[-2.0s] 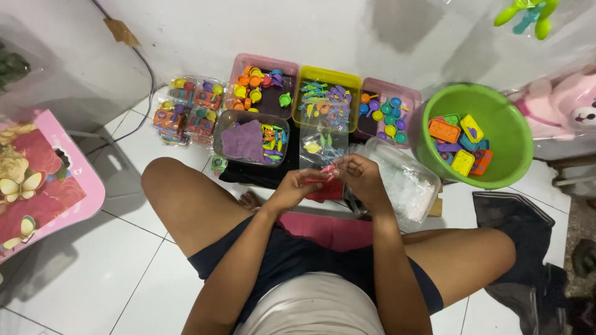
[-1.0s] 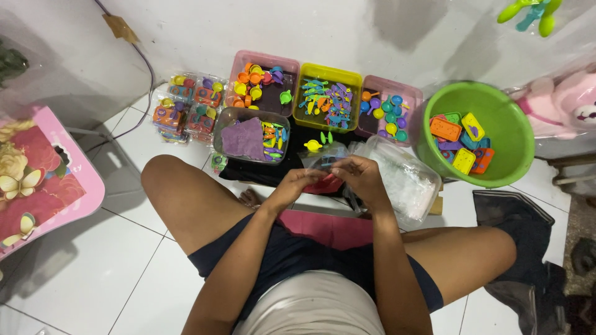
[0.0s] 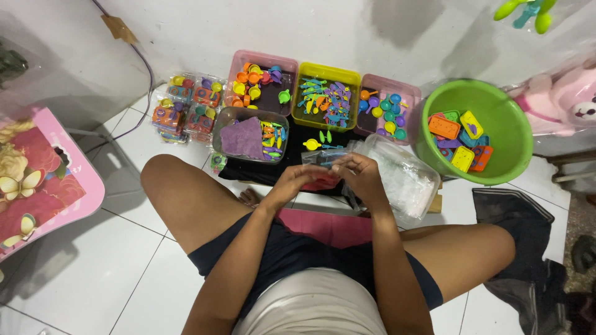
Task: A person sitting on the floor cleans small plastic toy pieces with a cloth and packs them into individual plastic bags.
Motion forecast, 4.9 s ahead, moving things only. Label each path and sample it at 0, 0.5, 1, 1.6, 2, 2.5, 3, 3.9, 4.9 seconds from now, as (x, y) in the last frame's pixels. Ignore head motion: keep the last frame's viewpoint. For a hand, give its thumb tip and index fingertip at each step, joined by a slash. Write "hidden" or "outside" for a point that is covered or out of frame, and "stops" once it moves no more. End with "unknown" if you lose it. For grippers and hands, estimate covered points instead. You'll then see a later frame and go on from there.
clear plastic bag: (322, 164) (315, 161) (305, 163) (283, 147) (282, 153) (284, 151) (284, 147) (289, 150) (308, 149)
red toy stove: (319, 181) (316, 177) (306, 180) (290, 164) (290, 164) (290, 164) (289, 163) (291, 166) (309, 171)
green toy vegetable pair: (325, 137) (325, 137) (325, 137) (325, 137) (325, 137) (325, 137) (323, 134) hidden (352, 156)
left hand: (318, 181)/(333, 172) (314, 178)/(322, 167) (294, 154)/(308, 148) (282, 150)/(293, 142) (283, 151)/(294, 144) (279, 147)/(292, 141) (278, 146)/(289, 140) (280, 150)/(291, 144) (299, 158)/(314, 149)
right hand: (332, 168)/(334, 163) (328, 168)/(331, 161) (333, 158)/(332, 158) (331, 151)/(330, 149) (322, 148)/(321, 144) (330, 156)/(335, 151) (327, 152)/(317, 139) (339, 155)/(332, 143) (358, 153)/(355, 151)

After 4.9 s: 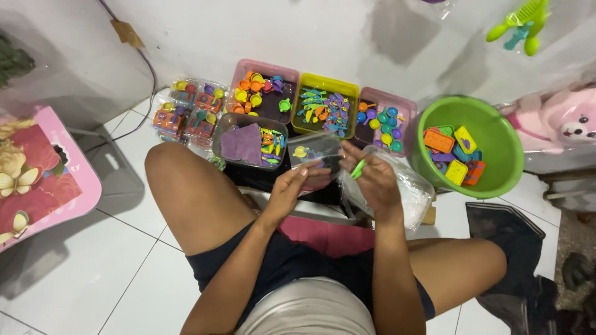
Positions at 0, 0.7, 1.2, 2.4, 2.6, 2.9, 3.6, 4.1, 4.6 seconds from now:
clear plastic bag: (315, 160) (330, 169) (334, 177) (336, 186) (334, 184) (335, 185) (334, 188) (339, 175) (338, 168)
red toy stove: (315, 181) (322, 193) (323, 200) (328, 206) (327, 205) (323, 201) (325, 206) stops
green toy vegetable pair: (358, 168) (342, 182) (367, 182) (340, 179) (338, 178) (342, 176) (329, 192) (334, 184) (334, 183)
left hand: (305, 168)/(320, 160) (317, 173)/(330, 164) (324, 183)/(332, 176) (331, 187)/(338, 177) (332, 186)/(339, 178) (333, 210)/(339, 187) (319, 202)/(327, 194) (329, 208)/(337, 193) (325, 207)/(332, 195)
right hand: (363, 166)/(361, 164) (346, 184)/(352, 182) (370, 184)/(377, 182) (345, 181)/(350, 158) (344, 179)/(341, 170) (347, 174)/(345, 165) (346, 186)/(337, 166) (342, 177)/(339, 172) (344, 177)/(341, 169)

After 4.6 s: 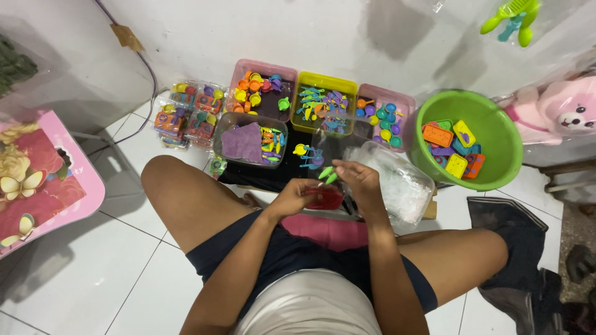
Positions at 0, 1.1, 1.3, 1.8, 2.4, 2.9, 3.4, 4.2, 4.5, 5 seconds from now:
red toy stove: (323, 197) (325, 198) (325, 196) (327, 197) (324, 192) (321, 186) (317, 181) stops
green toy vegetable pair: (329, 175) (325, 182) (325, 178) (329, 187) (326, 184) (325, 181) stops
left hand: (321, 200)/(328, 188) (319, 197)/(328, 186) (317, 196)/(326, 182) (320, 199)/(330, 188) (315, 188)/(325, 181) (316, 183)/(321, 176) (315, 183)/(318, 164) (318, 187)/(321, 170) (318, 184)/(319, 168) (317, 190)/(320, 164)
right hand: (337, 169)/(335, 161) (330, 176)/(328, 171) (334, 173)/(333, 173) (331, 172)/(332, 172) (335, 171)/(334, 170) (335, 170)/(333, 171) (335, 170)/(332, 172) (328, 176)/(329, 171) (326, 179)/(328, 175) (325, 173)/(329, 177)

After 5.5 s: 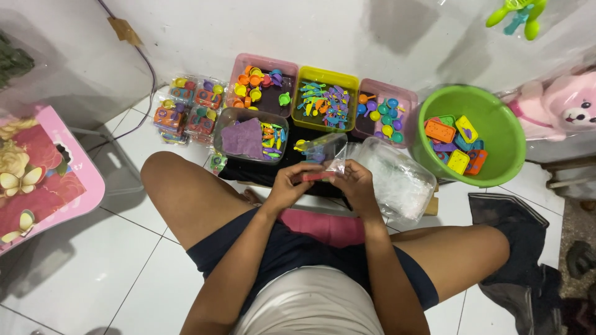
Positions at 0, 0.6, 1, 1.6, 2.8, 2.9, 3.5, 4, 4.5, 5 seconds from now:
clear plastic bag: (324, 157) (324, 157) (309, 159) (290, 151) (295, 154) (292, 158) (279, 143) (273, 138) (278, 145) (298, 153)
red toy stove: (318, 176) (318, 173) (308, 186) (291, 171) (296, 178) (295, 186) (280, 166) (277, 166) (277, 170) (293, 180)
green toy vegetable pair: (322, 178) (322, 176) (316, 185) (297, 171) (302, 184) (302, 185) hidden hidden hidden hidden
blue toy utensil set: (313, 152) (313, 152) (313, 152) (313, 152) (313, 152) (313, 152) (311, 150) (306, 151) (313, 149) (342, 165)
left hand: (315, 183)/(321, 167) (313, 173)/(315, 164) (304, 157)/(311, 153) (283, 152)/(294, 148) (284, 149)/(296, 145) (283, 149)/(291, 143) (273, 148)/(283, 137) (267, 147)/(273, 132) (264, 148)/(277, 136) (284, 152)/(298, 143)
right hand: (326, 178)/(330, 169) (328, 169)/(329, 163) (323, 181)/(322, 172) (333, 167)/(337, 156) (307, 178)/(308, 168) (306, 184)/(307, 178) (309, 159)/(310, 158) (306, 150)/(307, 150) (314, 152)/(317, 147) (340, 158)/(346, 148)

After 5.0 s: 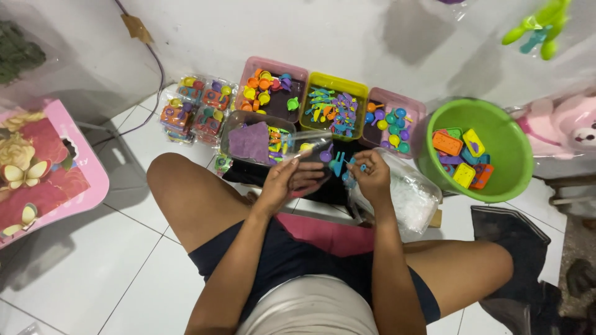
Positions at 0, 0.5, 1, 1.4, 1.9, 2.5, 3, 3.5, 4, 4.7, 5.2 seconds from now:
clear plastic bag: (309, 160) (328, 170) (333, 180) (340, 188) (340, 188) (340, 188) (339, 188) (338, 189) (336, 190) (337, 181) (334, 177)
red toy stove: (304, 187) (319, 197) (322, 213) (330, 211) (331, 207) (332, 205) (331, 206) (329, 208) (326, 206) (328, 200) (324, 196)
blue toy utensil set: (351, 173) (351, 176) (369, 166) (367, 166) (350, 169) (347, 172) (346, 171) (345, 172) (341, 181) (338, 180) (334, 176)
left hand: (296, 159)/(309, 151) (318, 169)/(332, 163) (324, 181)/(335, 177) (331, 191)/(341, 179) (331, 192)/(341, 180) (333, 193)/(340, 179) (331, 191)/(340, 177) (335, 191)/(341, 176) (327, 182)/(338, 176) (321, 172)/(332, 168) (318, 168)/(330, 163)
right hand: (350, 167)/(356, 157) (354, 162)/(351, 162) (378, 161)/(375, 155) (375, 163)/(382, 149) (359, 167)/(363, 155) (354, 172)/(357, 159) (353, 170)/(357, 158) (351, 173)/(354, 159) (347, 175)/(348, 164) unknown

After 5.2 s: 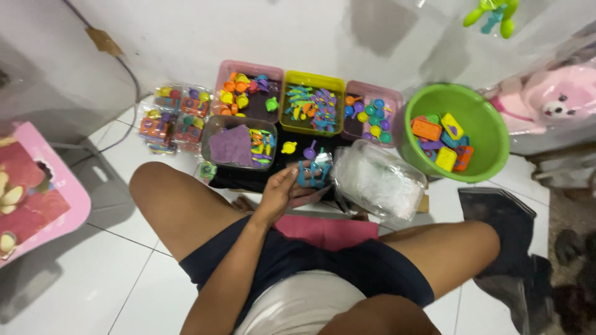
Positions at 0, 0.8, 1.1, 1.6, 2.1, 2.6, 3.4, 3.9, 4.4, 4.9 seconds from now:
blue toy utensil set: (313, 174) (318, 176) (331, 160) (317, 193) (310, 185) (311, 182) (311, 178) stops
left hand: (298, 168)/(309, 162) (306, 187)/(308, 162) (316, 207)/(323, 190) (312, 207)/(315, 203) (311, 202)/(316, 191) (312, 201)/(316, 188) (313, 199)/(315, 186) stops
right hand: (276, 308)/(293, 270) (314, 177)/(321, 167) (328, 160)/(334, 151) (328, 167)/(326, 155) (322, 180)/(322, 172) (324, 176)/(327, 167) (325, 171)/(327, 165) stops

